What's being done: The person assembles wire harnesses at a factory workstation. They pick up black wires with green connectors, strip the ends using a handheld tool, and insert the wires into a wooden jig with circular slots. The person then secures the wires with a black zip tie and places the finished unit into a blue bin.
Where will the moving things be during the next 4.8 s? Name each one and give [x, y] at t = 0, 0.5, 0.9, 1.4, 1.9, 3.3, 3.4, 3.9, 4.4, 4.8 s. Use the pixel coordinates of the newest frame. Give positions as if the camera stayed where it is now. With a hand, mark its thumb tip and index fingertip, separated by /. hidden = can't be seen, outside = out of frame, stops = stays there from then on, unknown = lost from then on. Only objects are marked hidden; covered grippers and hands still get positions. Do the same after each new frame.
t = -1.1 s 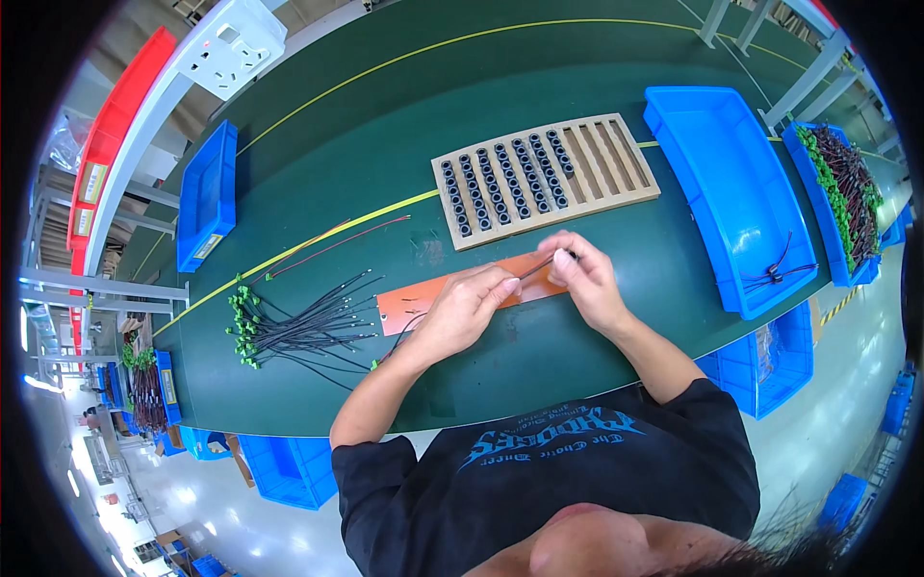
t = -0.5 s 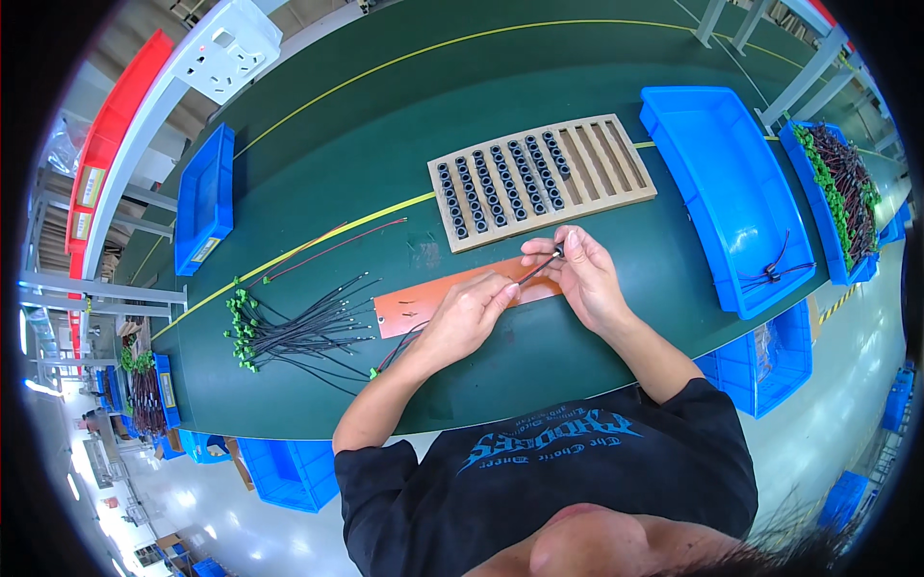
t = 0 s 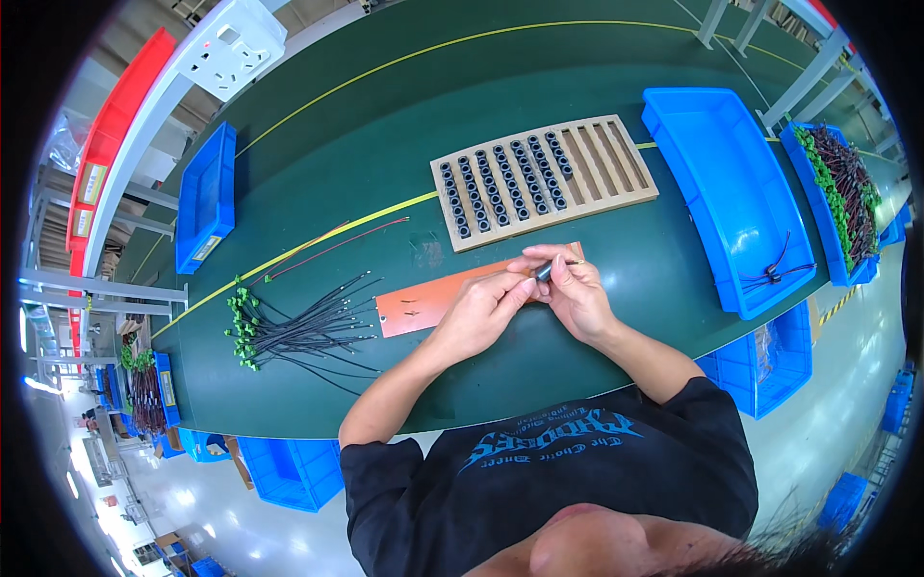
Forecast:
red and black wire pair with green connectors: [525, 281] [505, 290] [525, 279] [492, 281] [484, 284] [485, 282] [480, 284] [475, 286] [410, 275] [391, 274]
black cylindrical ferrite core: [544, 271] [561, 258] [495, 291] [472, 287] [462, 289] [458, 290] [455, 291] [454, 293] stops
left hand: [528, 288]/[533, 292] [476, 309]/[480, 319] [446, 321]/[449, 316] [410, 319]/[408, 302] [402, 314]/[394, 293] [408, 327]/[404, 311] [406, 325]/[401, 307] [412, 322]/[406, 304] [414, 304]/[420, 279] [330, 273]/[330, 256]
right hand: [561, 255]/[527, 247] [562, 256]/[532, 246] [495, 291]/[474, 287] [459, 289]/[446, 287] [452, 290]/[439, 291] [446, 292]/[438, 297] [443, 294]/[437, 297] [444, 302]/[437, 294] [440, 313]/[446, 309] [439, 307]/[443, 305]

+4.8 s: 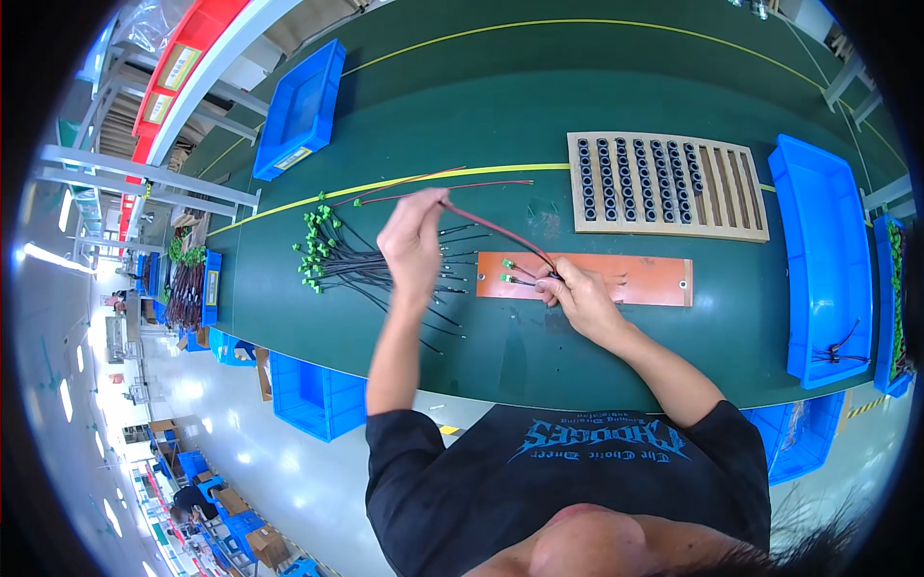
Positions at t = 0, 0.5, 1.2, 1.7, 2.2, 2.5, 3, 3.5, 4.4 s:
red and black wire pair with green connectors: [505, 234] [569, 254] [601, 252] [602, 266] [605, 273] [607, 274] [608, 268] [607, 284] [600, 279]
black cylindrical ferrite core: [554, 274] [561, 278] [619, 261] [615, 264] [617, 267] [614, 267] [611, 272] stops
left hand: [441, 215]/[447, 198] [554, 250]/[558, 245] [576, 258]/[578, 252] [581, 270]/[583, 267] [580, 272]/[585, 269] [586, 274]/[591, 272] [591, 276]/[590, 269] [592, 285]/[589, 284] [599, 288]/[593, 269]
right hand: [542, 281]/[545, 279] [553, 281]/[552, 270] [624, 264]/[625, 255] [626, 263]/[632, 257] [627, 266]/[633, 262] [626, 267]/[630, 264] [625, 268]/[627, 265] [622, 274]/[626, 270] [660, 249]/[656, 246]

